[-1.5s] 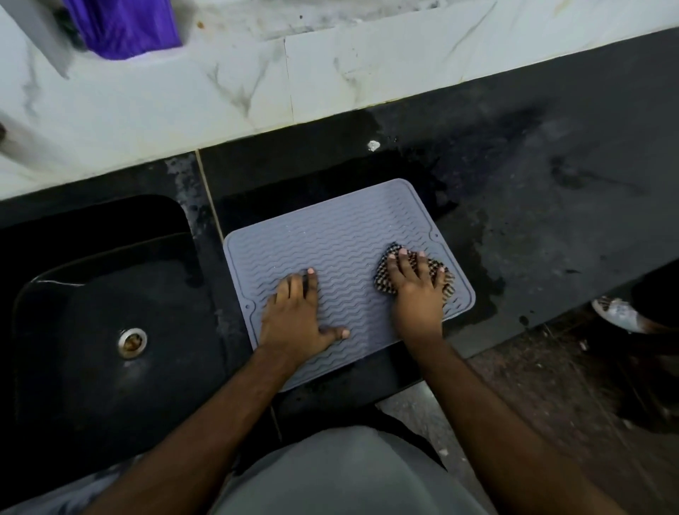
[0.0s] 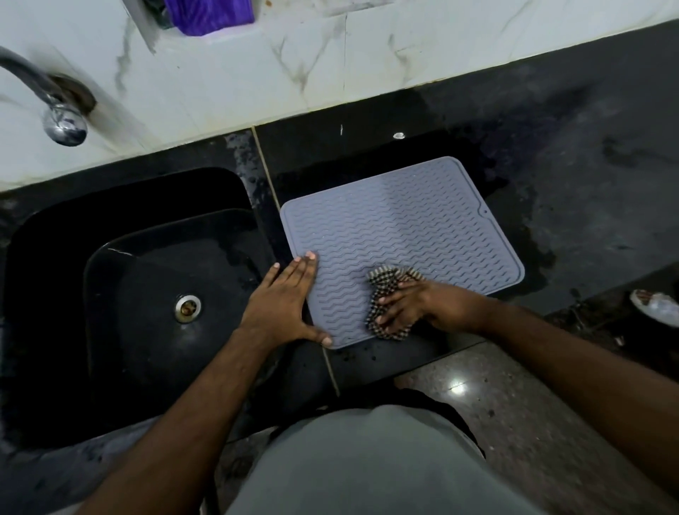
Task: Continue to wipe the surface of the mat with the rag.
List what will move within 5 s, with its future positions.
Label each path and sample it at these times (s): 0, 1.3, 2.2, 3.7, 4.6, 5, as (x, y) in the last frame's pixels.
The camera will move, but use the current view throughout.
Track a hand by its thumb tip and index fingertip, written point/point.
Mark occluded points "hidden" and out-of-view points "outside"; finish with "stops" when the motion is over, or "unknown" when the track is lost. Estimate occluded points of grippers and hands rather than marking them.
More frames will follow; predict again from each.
black-and-white checkered rag: (390, 299) (378, 292) (521, 257) (468, 254) (483, 255) (481, 248)
left hand: (338, 339)/(313, 252) (344, 299)/(349, 247) (441, 305)/(416, 243) (458, 283)/(436, 250) (507, 303)/(497, 296) (441, 263)/(425, 209)
right hand: (418, 315)/(386, 327) (396, 322)/(370, 325) (503, 264)/(498, 240) (456, 272)/(466, 263) (504, 244)/(499, 250) (437, 266)/(477, 233)

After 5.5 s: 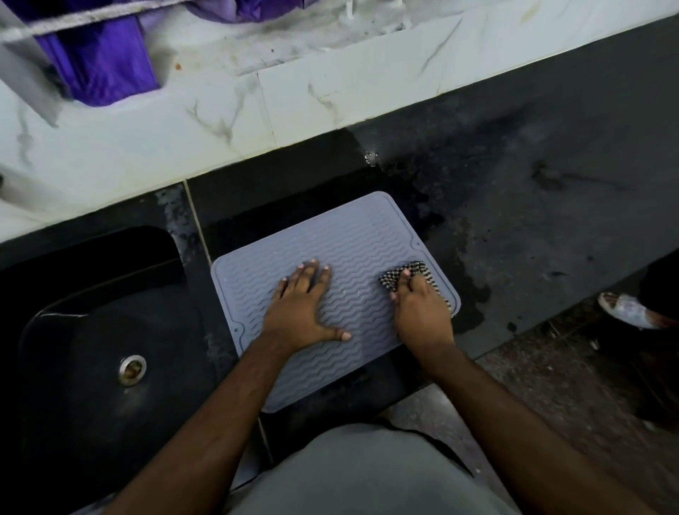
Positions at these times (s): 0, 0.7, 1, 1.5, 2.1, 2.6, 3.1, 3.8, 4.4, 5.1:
black-and-white checkered rag: (407, 280) (355, 297) (321, 309) (339, 283) (350, 315) (388, 298) (412, 259) (336, 290) (239, 336) (198, 263)
left hand: (351, 335)/(327, 263) (313, 354)/(284, 282) (344, 337)/(321, 278) (329, 291)/(337, 285) (331, 288)/(347, 304) (347, 279)/(369, 285) (338, 338)/(304, 282) (281, 376)/(227, 315) (247, 392)/(218, 318) (263, 337)/(200, 290)
right hand: (396, 292)/(407, 274) (317, 331)/(319, 317) (328, 308)/(327, 307) (384, 280)/(352, 256) (367, 292)/(348, 261) (397, 285)/(394, 273) (400, 275)/(402, 256) (320, 307)/(327, 297) (241, 362)/(236, 360) (228, 274)/(195, 267)

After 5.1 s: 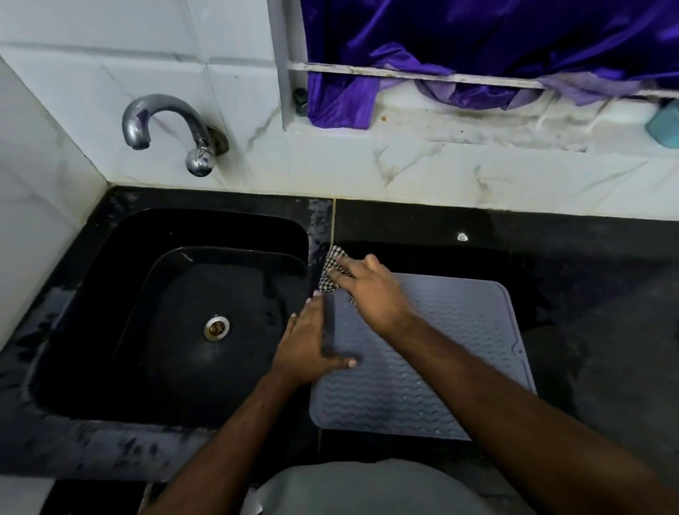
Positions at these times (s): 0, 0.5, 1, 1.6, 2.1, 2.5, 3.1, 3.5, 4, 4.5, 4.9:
black-and-white checkered rag: (335, 270) (347, 290) (355, 266) (388, 283) (498, 295) (435, 314) (410, 326) (504, 357) (345, 342) (410, 371) (509, 390)
left hand: (360, 359)/(321, 292) (350, 361)/(322, 300) (349, 359)/(325, 299) (348, 362)/(323, 300) (351, 360)/(327, 299) (354, 368)/(325, 302) (359, 365)/(321, 304) (356, 366)/(322, 305) (324, 391)/(319, 308) (325, 407)/(336, 318) (330, 406)/(336, 320)
right hand: (354, 291)/(331, 272) (367, 301)/(343, 296) (373, 287)/(349, 267) (402, 296)/(380, 288) (508, 312)/(490, 301) (421, 317)/(424, 301) (423, 345)/(402, 348) (486, 374)/(495, 351) (320, 376)/(327, 350) (427, 400)/(402, 394) (503, 418)/(494, 394)

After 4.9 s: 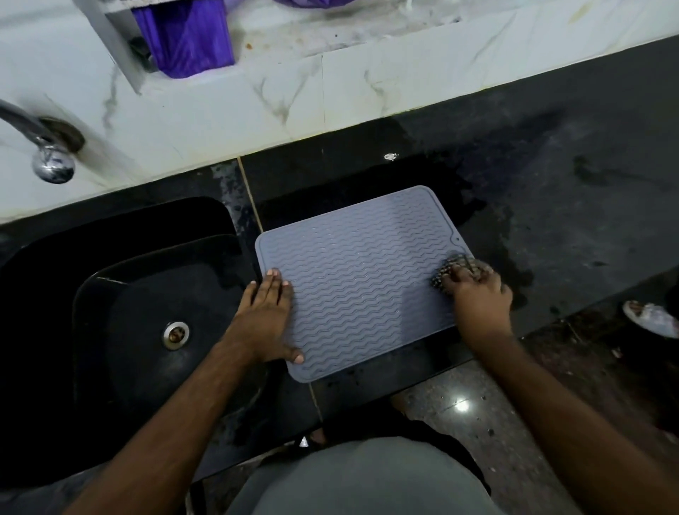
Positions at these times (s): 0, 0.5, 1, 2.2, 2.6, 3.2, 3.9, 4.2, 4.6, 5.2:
black-and-white checkered rag: (456, 272) (333, 325) (318, 338) (225, 370) (246, 403) (240, 399) (264, 375) (268, 370) (266, 374) (266, 400)
left hand: (309, 354)/(285, 276) (304, 354)/(284, 276) (301, 364)/(291, 282) (163, 324)/(212, 313) (237, 358)/(222, 348) (248, 356)/(239, 347) (257, 338)/(254, 328) (262, 336)/(254, 332) (273, 328)/(243, 317) (269, 327)/(245, 305)
right hand: (458, 297)/(447, 280) (316, 347)/(324, 334) (330, 356)/(308, 349) (246, 311)/(237, 313) (268, 386)/(280, 378) (295, 358)/(294, 339) (286, 339)/(299, 333) (303, 329)/(297, 313) (292, 336)/(283, 317) (286, 338)/(277, 317)

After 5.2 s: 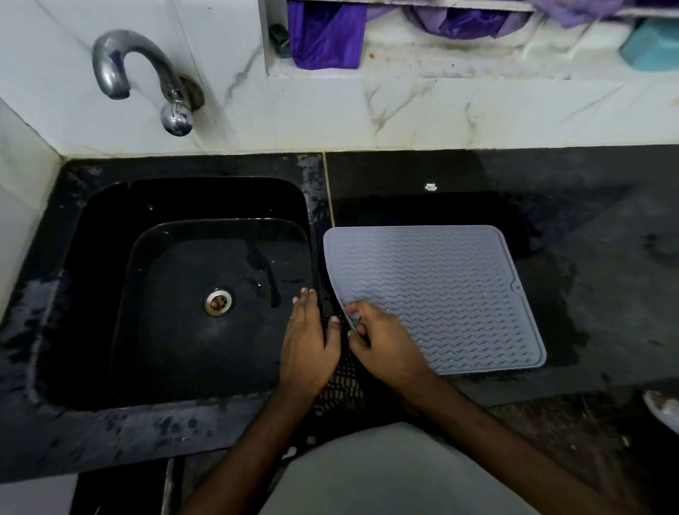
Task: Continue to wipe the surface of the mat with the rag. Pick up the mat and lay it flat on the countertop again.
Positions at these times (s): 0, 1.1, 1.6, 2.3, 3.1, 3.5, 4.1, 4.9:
gray silicone drying mat: (430, 297) (423, 296) (436, 299) (421, 240) (410, 210) (409, 209) (412, 207) (422, 201)
black-and-white checkered rag: (339, 384) (322, 338) stops
left hand: (333, 317)/(312, 290) (362, 251)/(365, 264) (376, 242)/(375, 261) (349, 211)/(345, 202) (332, 162)/(324, 170) (331, 166)/(317, 170) (372, 186)/(344, 169) (378, 183)/(345, 165)
right hand: (350, 332)/(345, 309) (487, 284)/(508, 259) (500, 248)/(499, 261) (499, 180)/(490, 187) (479, 169)/(480, 178) (484, 170)/(484, 174) (462, 178)/(470, 169) (472, 178)/(477, 165)

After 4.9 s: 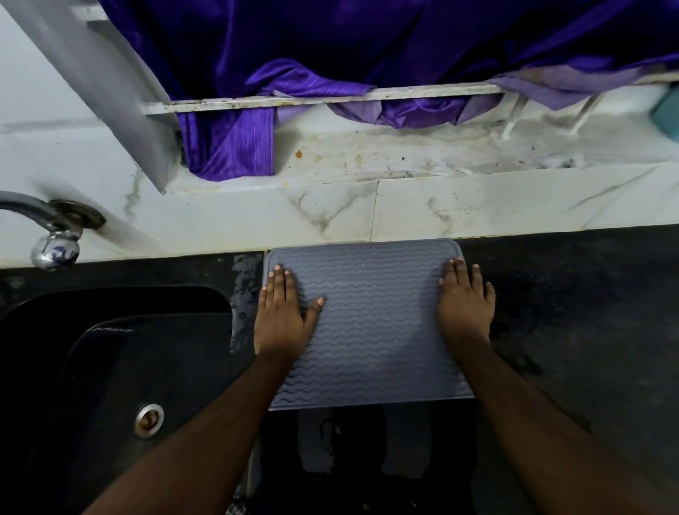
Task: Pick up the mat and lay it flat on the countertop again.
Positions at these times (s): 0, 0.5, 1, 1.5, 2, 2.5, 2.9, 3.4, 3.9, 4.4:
left hand: (319, 297)/(284, 270) (313, 321)/(290, 289) (312, 319)/(291, 288) (313, 318)/(289, 289) (290, 399)/(280, 374) (290, 403)/(276, 370) (287, 400)/(275, 368) (285, 399)/(269, 366) (285, 400)/(271, 368) (277, 412)/(269, 389)
right hand: (447, 282)/(456, 262) (334, 316)/(344, 285) (335, 314)/(347, 282) (334, 314)/(345, 281) (307, 383)/(310, 349) (316, 395)/(308, 360) (316, 393)/(308, 360) (316, 391)/(306, 359) (316, 392)/(302, 363) (318, 396)/(309, 362)

